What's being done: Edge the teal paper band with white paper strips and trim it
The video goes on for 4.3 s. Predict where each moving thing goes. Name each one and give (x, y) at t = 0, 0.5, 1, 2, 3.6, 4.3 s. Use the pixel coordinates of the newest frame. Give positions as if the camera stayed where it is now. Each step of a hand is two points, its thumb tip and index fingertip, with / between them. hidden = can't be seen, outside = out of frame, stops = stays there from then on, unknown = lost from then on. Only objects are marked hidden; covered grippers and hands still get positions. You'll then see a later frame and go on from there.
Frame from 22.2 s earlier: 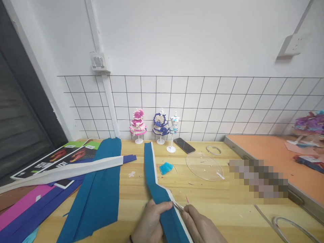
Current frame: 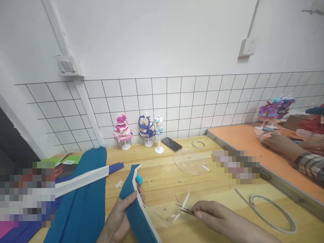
teal paper band with white edging: (135, 208) (130, 210) (125, 205) (131, 205) (127, 222) (144, 213)
yellow-handled thread snips: (190, 212) (210, 210) (216, 214) (216, 214) (216, 214) hidden
small turquoise paper piece: (139, 180) (139, 180) (135, 182) (162, 157) (154, 164) (154, 164)
thin white paper strip: (161, 216) (158, 210) (158, 216) (161, 222) hidden (172, 204)
left hand: (138, 191)/(137, 184) (129, 191)/(126, 182) (129, 196)/(127, 189) (137, 195)/(135, 191) (136, 194)/(135, 188) (152, 207)/(152, 192)
right hand: (196, 210)/(195, 223) (213, 210)/(217, 219) (131, 193)/(130, 184) (157, 157)/(157, 156) unknown

